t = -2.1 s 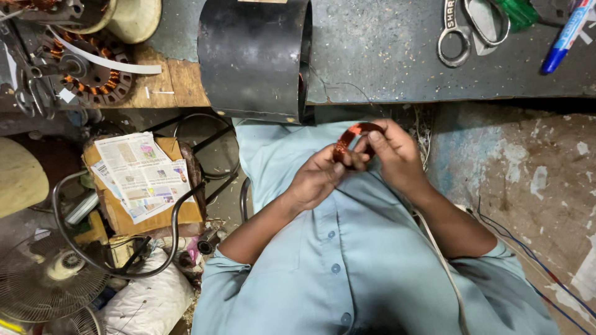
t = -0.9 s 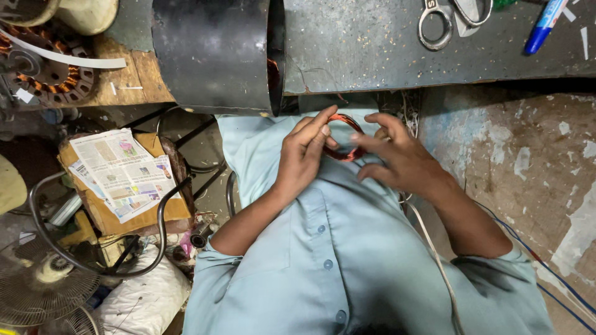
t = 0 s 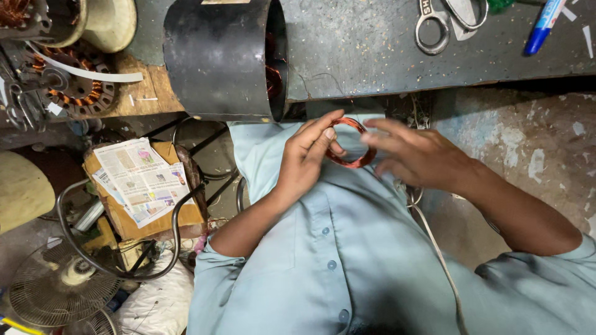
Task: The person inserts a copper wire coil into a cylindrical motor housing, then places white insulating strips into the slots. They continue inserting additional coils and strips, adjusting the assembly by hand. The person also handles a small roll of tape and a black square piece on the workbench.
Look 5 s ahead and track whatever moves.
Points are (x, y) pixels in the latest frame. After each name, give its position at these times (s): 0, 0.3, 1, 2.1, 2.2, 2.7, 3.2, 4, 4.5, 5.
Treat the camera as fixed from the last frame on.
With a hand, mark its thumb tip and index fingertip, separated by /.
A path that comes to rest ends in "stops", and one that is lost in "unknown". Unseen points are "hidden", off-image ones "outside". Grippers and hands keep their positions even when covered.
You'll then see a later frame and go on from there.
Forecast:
copper wire coil: (350, 142) (353, 141) (364, 148) (368, 178) (364, 182) (363, 170) (372, 166) (357, 184) (356, 174) (369, 153)
left hand: (332, 132)/(341, 113) (339, 133)/(349, 114) (344, 187)/(338, 129) (326, 182)/(323, 168) (330, 194)/(323, 172) (335, 191)/(328, 161) (330, 175)/(328, 162) (326, 201)/(320, 172) (308, 190)/(308, 172) (311, 147)/(328, 137)
right hand: (380, 166)/(364, 133) (360, 182)/(361, 153) (386, 188)/(398, 162) (389, 198)/(394, 177) (392, 193)/(391, 176) (384, 200)/(399, 172) (396, 186)/(401, 163) (391, 203)/(392, 174) (396, 195)/(398, 168) (390, 169)/(405, 148)

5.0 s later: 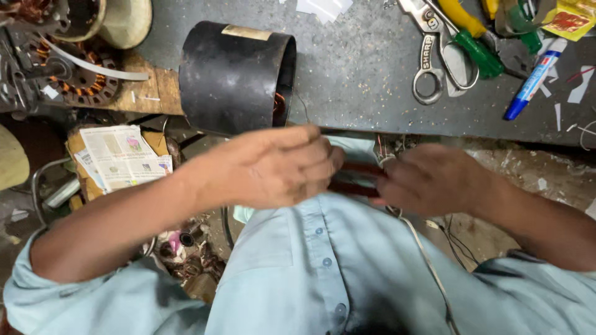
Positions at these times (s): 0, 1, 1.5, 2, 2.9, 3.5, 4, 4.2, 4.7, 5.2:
copper wire coil: (357, 180) (405, 43) outside outside (286, 72) (282, 56) (282, 87) (281, 92) (275, 95) (276, 92)
black cylindrical motor housing: (237, 78) (237, 78) (237, 78) (237, 78) (248, 55) (243, 53) (241, 76) (237, 83) stops
left hand: (302, 167)/(319, 159) (369, 41)/(413, 17) outside outside (271, 122)/(193, 64) (210, 72)/(209, 47) (206, 76)/(215, 55) (212, 81)/(218, 60) (192, 81)/(188, 68) (195, 81)/(194, 65)
right hand: (374, 196)/(390, 179) (414, 69)/(435, 70) outside (321, 12)/outside (316, 95)/(303, 79) (293, 92)/(286, 80) (279, 103)/(285, 89) (281, 109)/(285, 96) (284, 106)/(281, 98) (282, 105)/(284, 102)

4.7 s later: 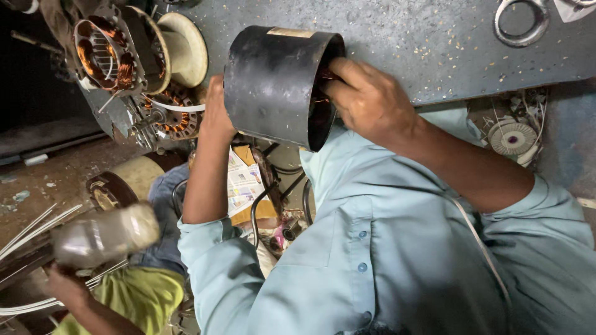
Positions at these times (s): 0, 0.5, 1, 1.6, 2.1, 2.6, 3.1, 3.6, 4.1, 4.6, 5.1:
copper wire coil: (323, 88) (323, 85) (326, 84) (326, 82) (322, 83) (323, 79) (323, 71) (333, 64) stops
black cylindrical motor housing: (281, 87) (280, 90) (278, 91) (278, 95) (275, 95) (273, 91) (274, 82) (272, 72) stops
white insulating strip: hidden hidden hidden hidden hidden hidden hidden hidden (436, 34) (348, 42) (346, 59)
white insulating strip: hidden hidden hidden hidden hidden hidden hidden hidden (423, 11) (417, 18) (411, 25)
left hand: (253, 95)/(248, 84) (254, 95)/(252, 80) (262, 103)/(259, 86) (253, 99)/(248, 82) (260, 94)/(252, 77) (257, 101)/(248, 85) (251, 100)/(239, 83) (226, 95)/(213, 77) (313, 87)/(299, 63) (341, 69)/(330, 25) (325, 73)/(323, 58)
right hand: (333, 97)/(328, 90) (330, 97)/(331, 93) (330, 97)/(330, 91) (330, 101)/(334, 98) (325, 100)/(325, 95) (324, 101)/(330, 98) (340, 99)/(329, 91) outside (447, 93)/(443, 51) (370, 40)/(375, 21) (347, 66)/(356, 55)

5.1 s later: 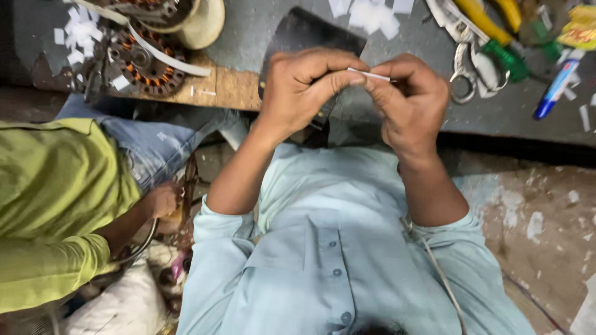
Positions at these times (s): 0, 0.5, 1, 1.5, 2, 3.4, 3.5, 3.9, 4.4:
copper wire coil: (333, 87) (333, 87) (331, 86) (321, 90) (317, 91) (323, 80) (323, 80) (317, 94) (322, 88)
black cylindrical motor housing: (309, 61) (294, 81) (289, 80) (276, 85) (265, 85) (279, 74) (280, 70) (275, 84) (288, 82)
white insulating strip: (370, 74) (331, 94) (321, 100) hidden hidden hidden hidden hidden hidden
left hand: (355, 77)/(354, 67) (259, 85)/(257, 82) (253, 84)/(244, 74) (235, 83)/(234, 71) (221, 90)/(221, 78) (245, 74)/(243, 61) (247, 75)/(244, 65) (241, 98)/(238, 93) (259, 57)/(262, 24)
right hand: (366, 81)/(374, 76) (334, 106)/(333, 98) (328, 109)/(330, 101) (331, 114)/(316, 100) (322, 115)/(311, 101) (317, 81)/(322, 72) (318, 82)/(324, 74) (312, 101)/(332, 70) (310, 93)/(332, 36)

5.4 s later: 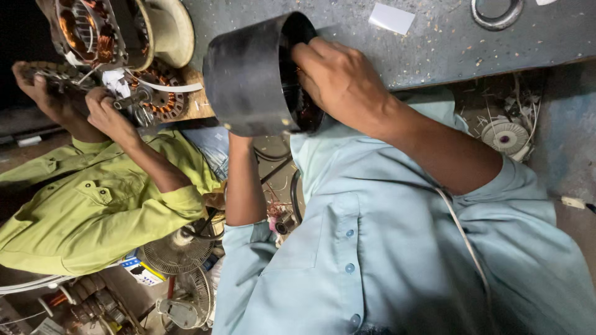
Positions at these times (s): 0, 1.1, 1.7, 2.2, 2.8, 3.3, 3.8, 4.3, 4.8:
right hand: (302, 72)/(302, 61) (312, 66)/(308, 58) (307, 72)/(303, 63) (304, 68)/(306, 61) (303, 65)/(303, 58) (299, 69)/(295, 57) (302, 70)/(300, 56) (300, 64)/(293, 52) (300, 67)/(299, 53)

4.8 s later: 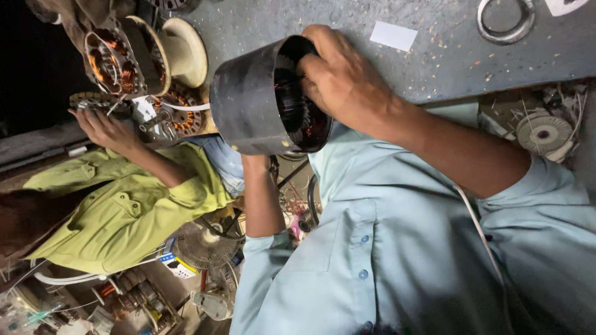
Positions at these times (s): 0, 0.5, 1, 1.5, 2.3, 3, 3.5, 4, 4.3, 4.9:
black cylindrical motor housing: (269, 96) (265, 97) (269, 98) (265, 96) (263, 97) (282, 89) (312, 75) (326, 12) (338, 4) (313, 22)
right hand: (307, 83)/(305, 70) (308, 81)/(302, 64) (305, 85)/(301, 74) (305, 86)/(307, 76) (308, 81)/(308, 76) (371, 44)/(363, 29) (353, 134)/(350, 62) outside outside outside

